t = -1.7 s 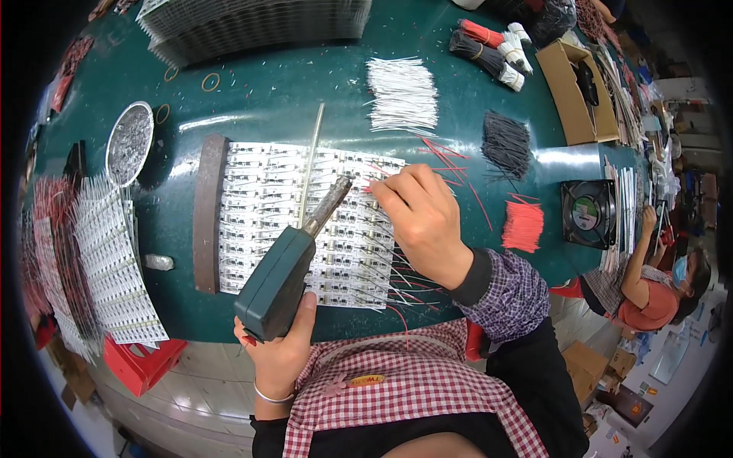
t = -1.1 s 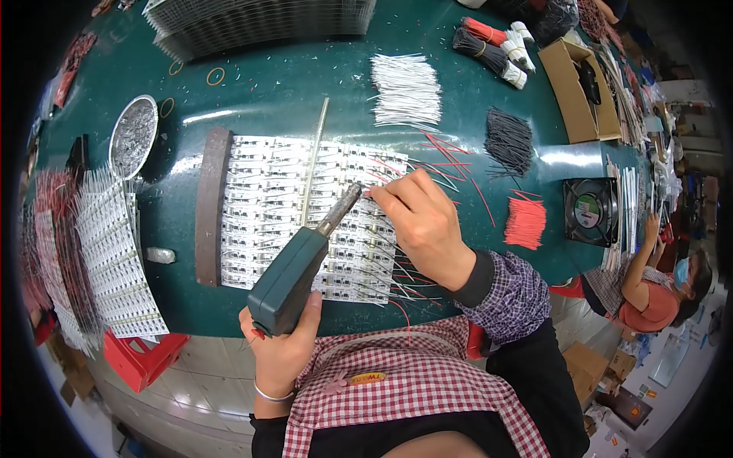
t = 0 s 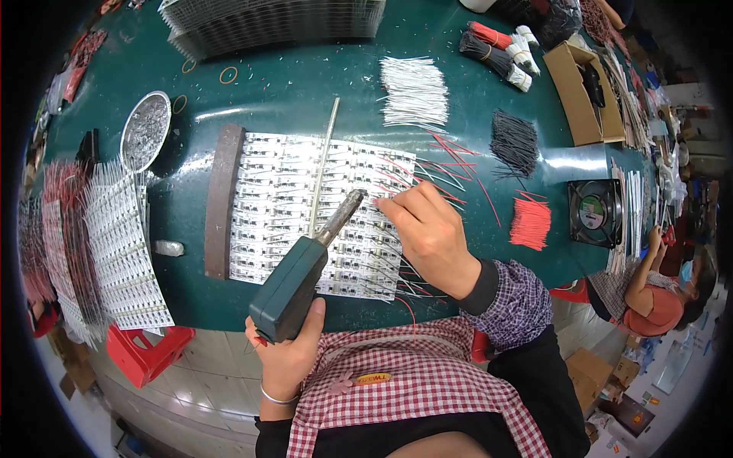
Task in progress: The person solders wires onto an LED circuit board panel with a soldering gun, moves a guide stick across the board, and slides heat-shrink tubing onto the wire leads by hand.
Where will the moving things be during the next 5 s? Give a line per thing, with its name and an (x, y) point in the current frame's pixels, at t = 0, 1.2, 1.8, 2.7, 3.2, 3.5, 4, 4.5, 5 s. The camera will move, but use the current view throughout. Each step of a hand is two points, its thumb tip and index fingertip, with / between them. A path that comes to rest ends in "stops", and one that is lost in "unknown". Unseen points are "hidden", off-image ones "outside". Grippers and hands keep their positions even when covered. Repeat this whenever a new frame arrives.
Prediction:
dark green soldering gun: (297, 277) (292, 288) (302, 294) (293, 305) (302, 305) (299, 305) (295, 306) (295, 314) (299, 314)
small bunch of red wires: (379, 202) (379, 210) (377, 214) (375, 226) (374, 225) (374, 224) (375, 225) (376, 239) (374, 239)
left hand: (316, 303)/(300, 283) (312, 313)/(297, 294) (326, 320)/(312, 315) (312, 328)/(298, 308) (324, 330)/(314, 327) (321, 329)/(310, 323) (318, 329)/(306, 321) (316, 336)/(304, 330) (316, 337)/(303, 333)
right hand: (402, 218)/(385, 201) (395, 228)/(386, 210) (396, 234)/(386, 218) (393, 241)/(382, 230) (394, 242)/(383, 230) (393, 241)/(383, 229) (393, 240)/(383, 228) (393, 249)/(383, 243) (392, 249)/(380, 243)

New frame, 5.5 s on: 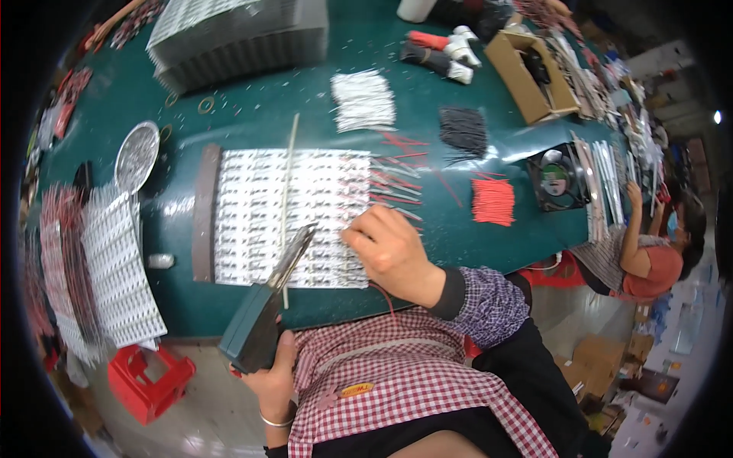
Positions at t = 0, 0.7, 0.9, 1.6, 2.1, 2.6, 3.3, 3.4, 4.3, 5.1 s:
dark green soldering gun: (259, 315) (241, 315) (240, 313) (237, 329) (232, 336) (234, 339) (237, 350) (236, 353) (235, 334) (254, 308)
small bunch of red wires: (407, 148) (401, 142) (398, 155) (400, 152) (405, 154) (405, 154) (399, 147) (395, 147) (396, 143) (385, 154)
left hand: (287, 335)/(268, 316) (269, 334)/(247, 317) (270, 334)/(248, 317) (269, 347)/(242, 330) (269, 353)/(244, 337) (271, 356)/(248, 340) (274, 364)/(251, 351) (273, 367)/(244, 352) (275, 347)/(247, 331) (284, 329)/(267, 315)
right hand: (360, 245)/(349, 235) (407, 153)/(408, 133) (405, 156)/(409, 148) (409, 149)/(411, 146) (444, 163)/(450, 160) (447, 155)/(446, 148) (400, 142)/(402, 138) (398, 142)/(401, 139) (397, 143)/(396, 138) (430, 139)/(431, 139)

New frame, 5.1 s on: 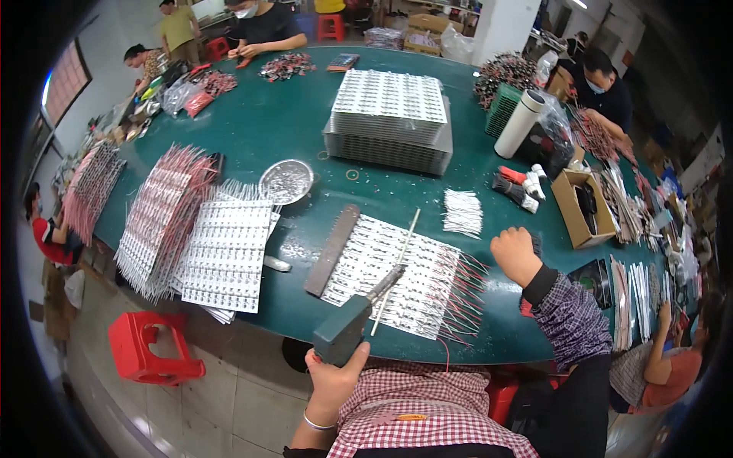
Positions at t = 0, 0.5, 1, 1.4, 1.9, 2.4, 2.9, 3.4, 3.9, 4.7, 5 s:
dark green soldering gun: (348, 323) (327, 323) (335, 344) (349, 352) (356, 352) (348, 354) (350, 351) (346, 358) (351, 360) (328, 356) (326, 352)
small bunch of red wires: (471, 251) (466, 254) (427, 299) (424, 308) (423, 308) (424, 308) (425, 307) (423, 315) (422, 315) (443, 313) (422, 319)
left hand: (365, 345)/(355, 332) (353, 347)/(338, 325) (350, 365)/(337, 343) (364, 369)/(359, 360) (366, 367)/(363, 360) (362, 372)/(357, 364) (365, 368)/(358, 359) (360, 376)/(355, 367) (360, 378)/(356, 369) (345, 375)/(336, 354) (345, 372)/(333, 351)
right hand: (500, 250)/(501, 250) (475, 257)/(473, 254) (437, 304)/(431, 299) (441, 320)/(430, 309) (438, 320)/(430, 309) (437, 322)/(430, 309) (438, 322)/(432, 308) (435, 330)/(428, 317) (435, 329)/(427, 315) (451, 319)/(450, 314) (420, 328)/(425, 319)

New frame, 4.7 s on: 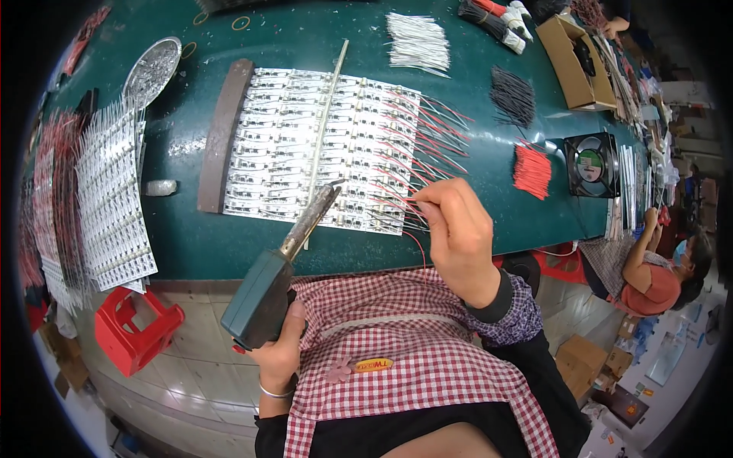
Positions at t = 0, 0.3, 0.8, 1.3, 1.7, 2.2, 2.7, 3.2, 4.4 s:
dark green soldering gun: (265, 289) (259, 286) (248, 279) (261, 276) (266, 290) (277, 299) (287, 296) (290, 297) (278, 300)
small bunch of red wires: (410, 200) (378, 211) (461, 161) (445, 124) (390, 202) (383, 218) (382, 218) (382, 219) (396, 225)
left hand: (294, 307)/(274, 284) (292, 306)/(268, 282) (280, 296)/(259, 276) (290, 295)/(272, 274) (294, 311)/(270, 285) (305, 317)/(289, 303) (309, 318)/(297, 300) (312, 320)/(300, 305) (306, 321)/(292, 306)
right hand: (423, 206)/(421, 200) (377, 222)/(383, 210) (465, 160)/(471, 157) (466, 143)/(455, 127) (416, 212)/(402, 198) (402, 228)/(393, 218) (399, 233)/(390, 218) (398, 235)/(385, 219) (413, 236)/(404, 223)

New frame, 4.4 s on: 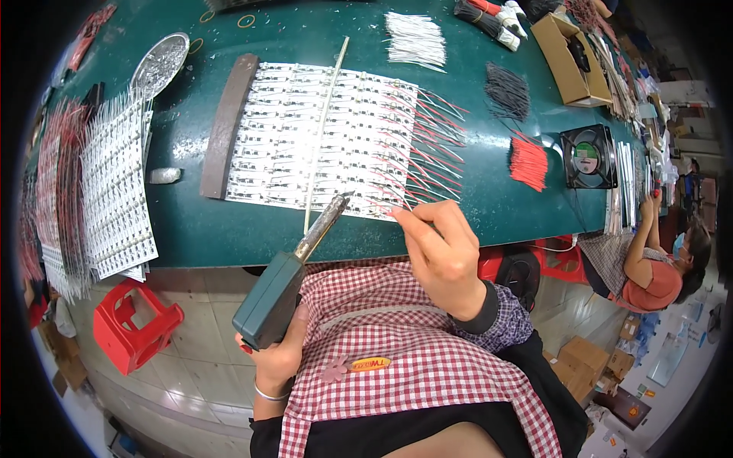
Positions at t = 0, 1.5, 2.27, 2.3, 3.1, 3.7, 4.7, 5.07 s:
dark green soldering gun: (276, 289) (262, 304) (249, 285) (249, 282) (251, 277) (263, 293) (277, 244) (274, 249)
small bunch of red wires: (394, 212) (377, 218) (522, 135) (524, 136) hidden hidden hidden hidden
single black wire: hidden (506, 122) (506, 122) (506, 122) (487, 108) (386, 208) (342, 275) (348, 268)
left hand: (304, 310)/(290, 296) (289, 322)/(276, 302) (278, 303)/(261, 283) (277, 303)/(261, 283) (281, 297)/(259, 276) (293, 313)/(267, 286) (332, 268)/(303, 238) (326, 272)/(299, 245)
right hand: (411, 224)/(401, 209) (387, 233)/(384, 222) (527, 141)/(524, 136) (530, 140)/(527, 134) (486, 110)/(488, 109) (391, 213)/(392, 205) (350, 281)/(348, 272) (368, 256)/(355, 249)

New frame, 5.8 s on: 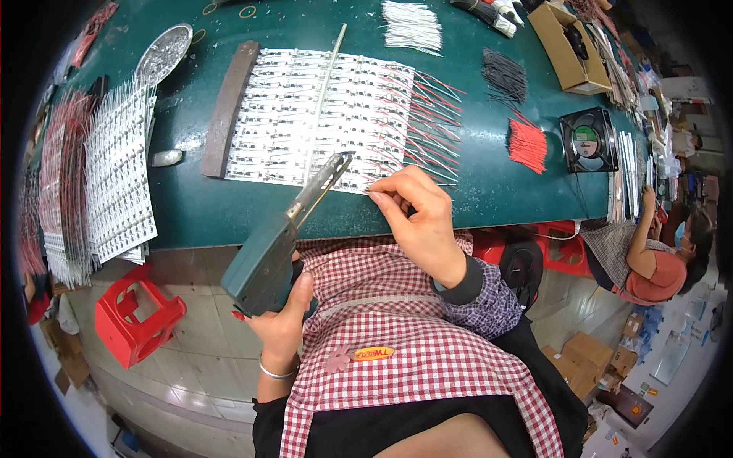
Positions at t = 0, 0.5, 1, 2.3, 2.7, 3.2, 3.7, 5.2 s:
dark green soldering gun: (268, 254) (279, 273) (284, 271) (113, 118) (233, 251) (285, 278) (287, 278) (182, 194)
left hand: (304, 277)/(282, 251) (305, 295)/(291, 280) (307, 292)/(293, 280) (142, 116)/(134, 115) (270, 271)/(243, 236) (304, 299)/(294, 281) (310, 296)/(302, 288) (171, 221)/(201, 205)
right hand: (377, 197)/(378, 191) (374, 193)/(374, 191) (372, 194)/(375, 190) (372, 195)/(377, 192) (374, 195)/(379, 190) (372, 196)/(380, 191) (373, 195)/(380, 191) (390, 217)/(397, 210)

